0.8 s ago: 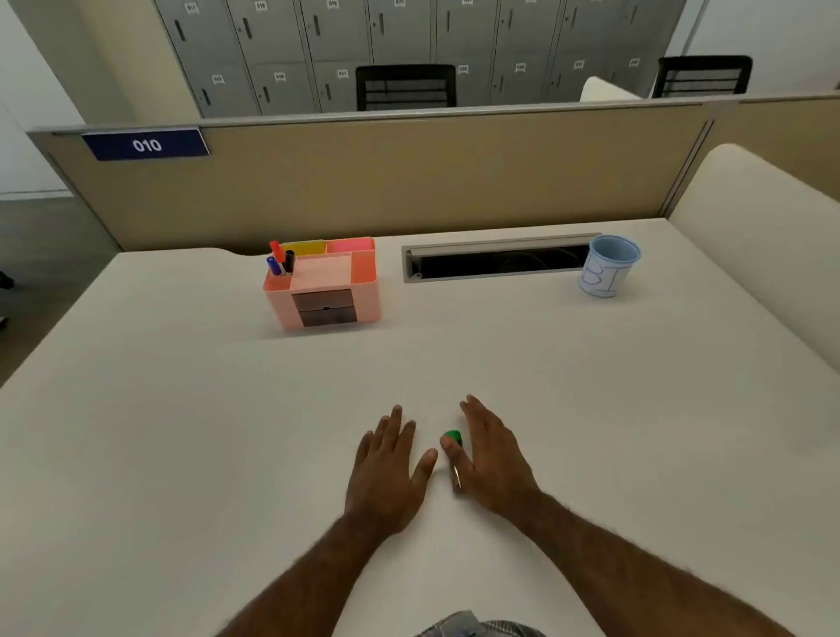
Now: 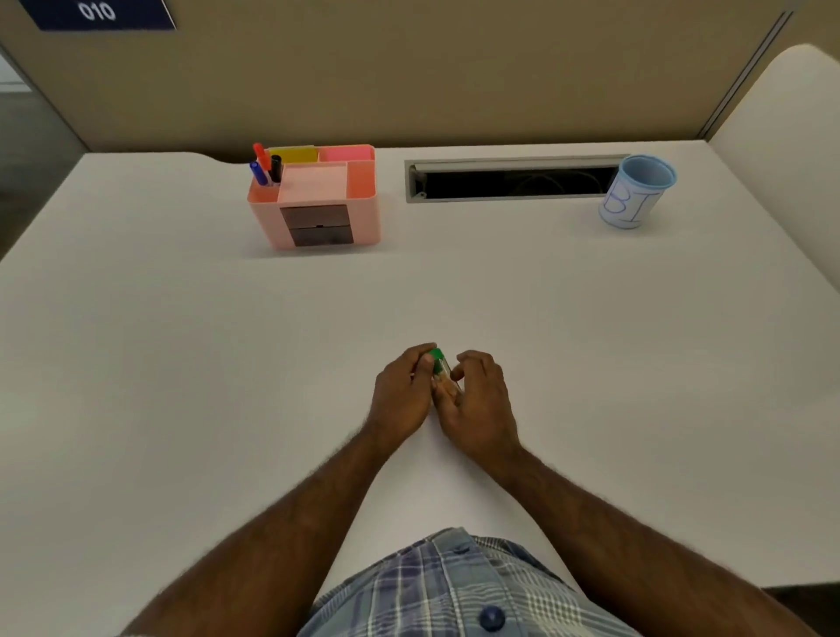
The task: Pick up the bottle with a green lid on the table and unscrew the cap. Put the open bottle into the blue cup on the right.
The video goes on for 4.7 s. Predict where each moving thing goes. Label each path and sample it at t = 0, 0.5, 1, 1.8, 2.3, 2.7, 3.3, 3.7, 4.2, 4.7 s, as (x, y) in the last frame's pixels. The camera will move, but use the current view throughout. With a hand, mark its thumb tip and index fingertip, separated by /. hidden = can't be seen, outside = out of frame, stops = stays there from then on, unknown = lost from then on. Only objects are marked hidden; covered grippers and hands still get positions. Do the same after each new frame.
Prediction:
small clear bottle: (448, 377) (441, 344) (439, 335) (436, 332) (534, 227) (656, 146) (673, 160) (660, 163) (662, 156) (665, 148)
green bottle cap: (437, 356) (430, 336) (422, 314) (420, 291) (418, 299) (419, 289) stops
left hand: (425, 355)/(433, 343) (432, 319)/(431, 320) (431, 306)/(427, 307) (411, 278)/(415, 280) (413, 284)/(419, 293) (414, 277)/(418, 284) stops
right hand: (434, 383)/(453, 371) (433, 340)/(424, 358) (433, 332)/(421, 352) (432, 334)/(421, 331) (531, 231)/(529, 229) (652, 146)/(645, 148) (664, 157)/(699, 137) (656, 163)/(676, 146) (663, 154)/(683, 148) (665, 145)/(689, 148)

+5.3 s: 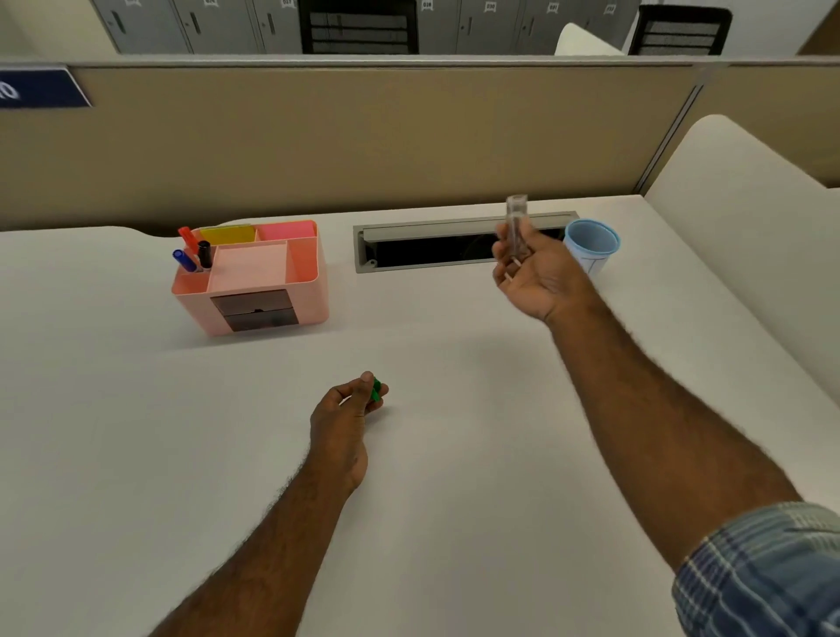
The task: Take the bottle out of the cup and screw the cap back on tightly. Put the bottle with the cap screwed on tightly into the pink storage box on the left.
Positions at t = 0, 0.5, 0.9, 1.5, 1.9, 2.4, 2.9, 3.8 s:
small clear bottle: (517, 226) (402, 391) (385, 412) (389, 409) (391, 407) (392, 407) (387, 398) (258, 251)
green bottle cap: (375, 390) (368, 389) (373, 392) (381, 392) (378, 387) (380, 384) (382, 379) (270, 224)
left hand: (368, 376)/(372, 381) (358, 377)/(368, 385) (367, 383)/(368, 383) (371, 385)/(377, 383) (366, 386)/(376, 379) (367, 380)/(374, 373) (371, 374)/(375, 370) (240, 299)/(218, 272)
right hand: (519, 217)/(504, 222) (403, 393)/(391, 396) (391, 414)/(383, 418) (392, 406)/(381, 408) (391, 402)/(381, 405) (390, 398)/(380, 402) (390, 393)/(375, 396) (260, 239)/(267, 216)

